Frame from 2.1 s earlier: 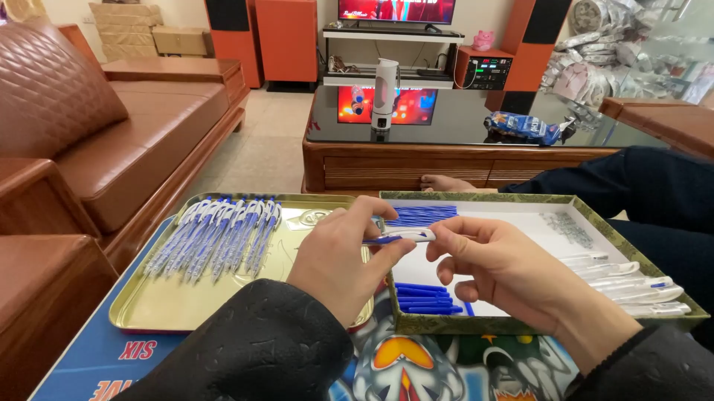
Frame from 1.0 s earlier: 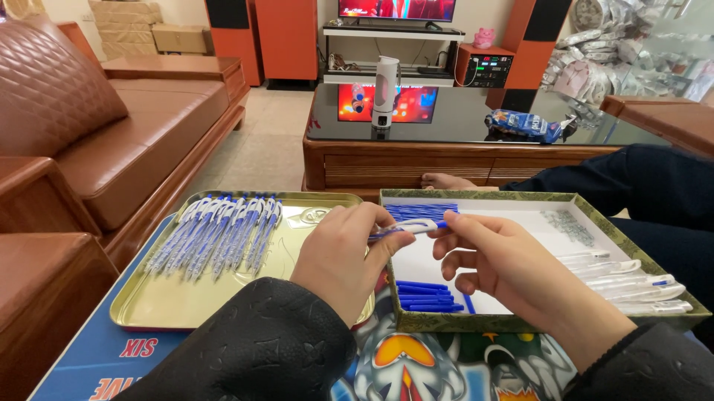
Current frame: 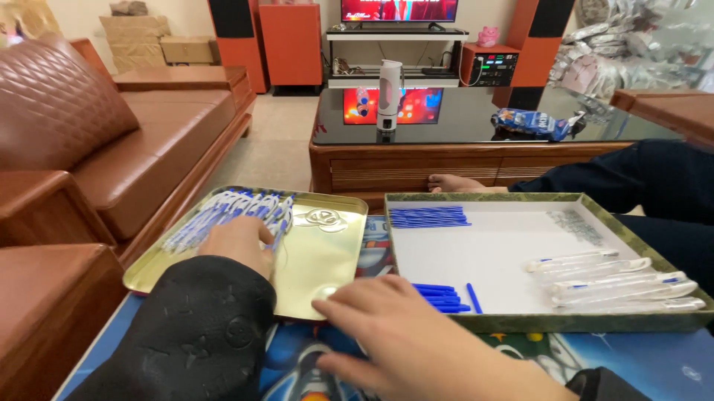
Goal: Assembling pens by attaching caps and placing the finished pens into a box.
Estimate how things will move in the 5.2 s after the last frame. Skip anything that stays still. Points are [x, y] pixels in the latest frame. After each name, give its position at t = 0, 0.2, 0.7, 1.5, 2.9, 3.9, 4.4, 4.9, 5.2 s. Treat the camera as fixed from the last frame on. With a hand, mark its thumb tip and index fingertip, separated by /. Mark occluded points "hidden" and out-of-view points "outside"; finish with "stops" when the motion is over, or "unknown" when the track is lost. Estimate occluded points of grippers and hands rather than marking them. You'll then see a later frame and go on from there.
blue and white assembled pen: [280, 227] [283, 234] [298, 249] [296, 237] stops
gold metal tray: [261, 250] [263, 254] [269, 263] [278, 271] [268, 266] stops
clear pen barrel with white clip: hidden hidden hidden hidden [564, 258] hidden hidden [571, 251] [569, 192]
left hand: [268, 250]/[270, 247] [268, 258]/[275, 253] [309, 255]/[289, 256] [313, 249]/[309, 238] [401, 325]/[396, 257] [446, 301]/[433, 277] [440, 316]/[433, 286] [437, 314]/[433, 287] [445, 308]/[437, 278]
right hand: [315, 364]/[311, 306] [325, 351]/[314, 325] [374, 331]/[341, 329] [349, 340]/[365, 337] [417, 331]/[392, 275] [514, 279]/[504, 283] [543, 260]/[541, 268] [558, 266]/[554, 271] [545, 199]/[522, 195]

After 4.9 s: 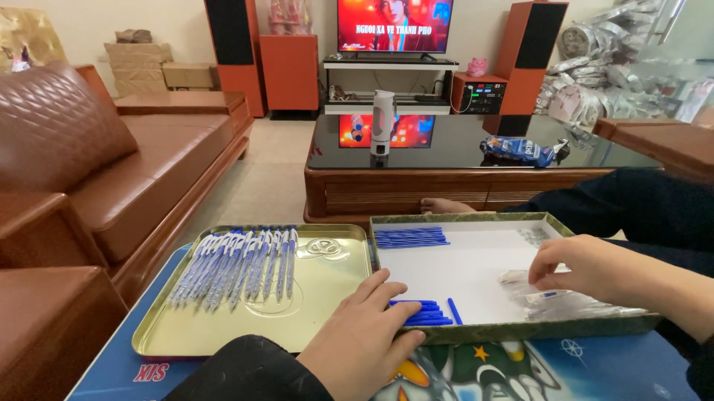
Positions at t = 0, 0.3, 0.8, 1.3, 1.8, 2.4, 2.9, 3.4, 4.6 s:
clear pen barrel with white clip: [543, 274] [534, 222] [407, 245] [351, 213] [360, 218] [331, 193] [351, 260] [375, 263] [374, 265]
small metal spring: hidden hidden hidden hidden hidden hidden [524, 242] [492, 214] [408, 249]
left hand: [423, 333]/[420, 308] [429, 328]/[423, 300] [396, 264]/[394, 237] [349, 166]/[366, 188] [374, 211]/[373, 195] [357, 187]/[372, 195] [366, 249]/[371, 250] [385, 253]/[384, 260] [393, 260]/[393, 258]
right hand: [536, 288]/[533, 293] [518, 227]/[499, 223] [452, 215]/[446, 212] [512, 201]/[494, 213] [550, 243]/[551, 242] [526, 245]/[525, 250] [523, 247]/[529, 247] [495, 209]/[496, 214] [421, 242]/[404, 251]

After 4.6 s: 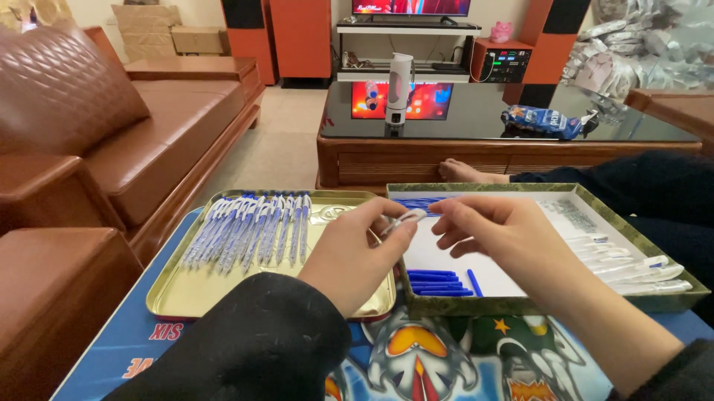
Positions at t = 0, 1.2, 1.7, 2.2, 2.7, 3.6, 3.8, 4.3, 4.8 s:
clear pen barrel with white clip: [396, 225] [358, 192] [363, 207] [375, 226] [387, 240] [388, 240] [382, 229] [377, 231] [379, 240]
thin blue ink refill: hidden [413, 218] [423, 224] [478, 198] [482, 177] [465, 185] [421, 207] hidden hidden
left hand: [414, 223]/[413, 222] [363, 188]/[369, 188] [373, 204]/[373, 200] [397, 214]/[400, 214] [408, 230]/[420, 227] [420, 227]/[420, 239] [414, 213]/[417, 226] [408, 211]/[411, 227] [413, 222]/[415, 237]
right hand: [445, 206]/[425, 215] [439, 220]/[438, 217] [436, 232]/[439, 226] [468, 200]/[450, 193] [485, 174]/[485, 160] [466, 182]/[463, 185] [433, 217]/[420, 215] [460, 267]/[463, 273] [472, 276]/[468, 271]

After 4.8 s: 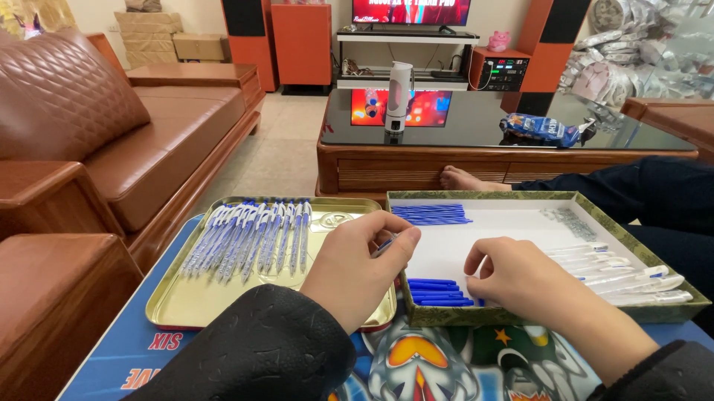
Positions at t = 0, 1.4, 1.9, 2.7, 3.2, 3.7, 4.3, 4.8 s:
clear pen barrel with white clip: [382, 248] [385, 249] [388, 252] [394, 251] [394, 251] [404, 256] [407, 234] [410, 235]
blue plastic pen plunger cap: [480, 296] [440, 216] [444, 218] [440, 223] [432, 231] [427, 238] [452, 218] [455, 231]
left hand: [415, 230]/[417, 245] [419, 228]/[425, 239] [426, 232]/[428, 241] [423, 236]/[430, 238] [427, 238]/[436, 239] [420, 260]/[434, 230] [410, 243]/[411, 230] [405, 244]/[408, 222]
right hand: [473, 284]/[469, 280] [464, 200]/[453, 206] [464, 197]/[454, 209] [453, 206]/[449, 222] [439, 220]/[429, 237] [433, 233]/[429, 250] [460, 207]/[452, 225] [459, 222]/[471, 245]

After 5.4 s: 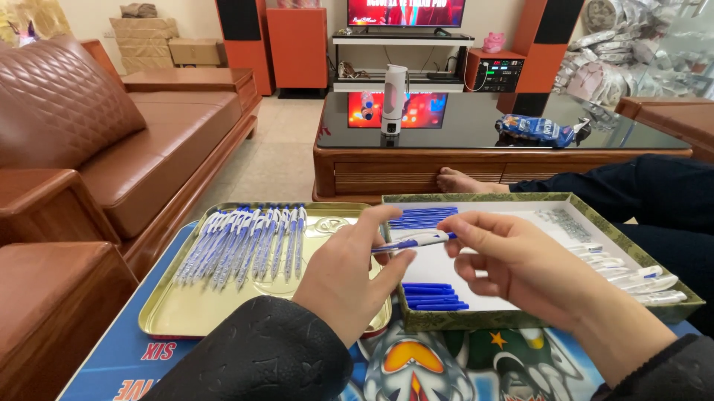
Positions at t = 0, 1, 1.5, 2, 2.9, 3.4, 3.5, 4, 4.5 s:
clear pen barrel with white clip: [399, 243] [394, 239] [390, 240] [392, 236] [235, 224] hidden hidden hidden hidden
left hand: [409, 256]/[401, 215] [406, 250]/[390, 241] [401, 251]/[386, 208] [403, 244]/[383, 239] [247, 226]/[234, 233] [262, 226]/[248, 227] [265, 224]/[250, 227] [265, 220]/[242, 236] [353, 236]/[352, 253]
right hand: [453, 222]/[438, 230] [448, 219]/[450, 245] [437, 219]/[430, 253] [466, 195]/[448, 228] [438, 227]/[421, 254] [434, 231]/[418, 260] [433, 231]/[417, 260] [431, 236]/[416, 264] [500, 279]/[499, 285]

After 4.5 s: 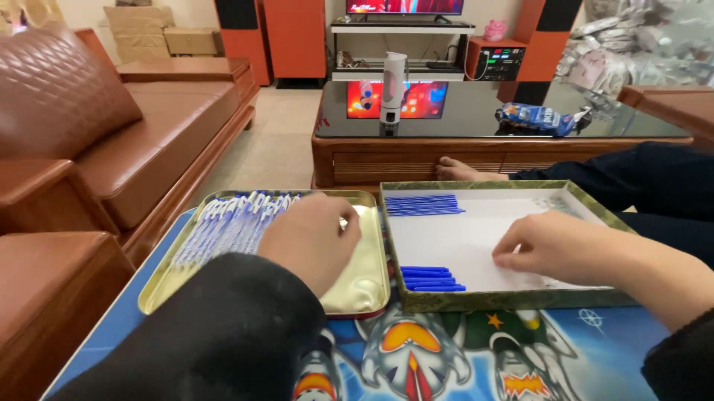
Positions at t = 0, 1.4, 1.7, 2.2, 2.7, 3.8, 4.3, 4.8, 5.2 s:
clear pen barrel with white clip: hidden [561, 244] [498, 184] [429, 215] [409, 219] [396, 225] [396, 232] [391, 231] [385, 228]
small metal spring: hidden hidden hidden hidden [540, 202] [429, 214] [416, 219] hidden hidden
left hand: [352, 217]/[351, 234] [378, 241]/[377, 255] [401, 238]/[399, 206] [381, 252]/[421, 203] [403, 235]/[403, 210] [400, 235]/[404, 217] [412, 236]/[406, 229] [408, 232]/[404, 224] [399, 230]/[392, 226]
right hand: [498, 260]/[497, 266] [558, 239]/[556, 242] [523, 184]/[514, 189] [502, 133]/[493, 146] [540, 199]/[540, 205] [440, 215]/[434, 219] [421, 221]/[414, 222] [417, 223]/[408, 210] [430, 233]/[431, 239]

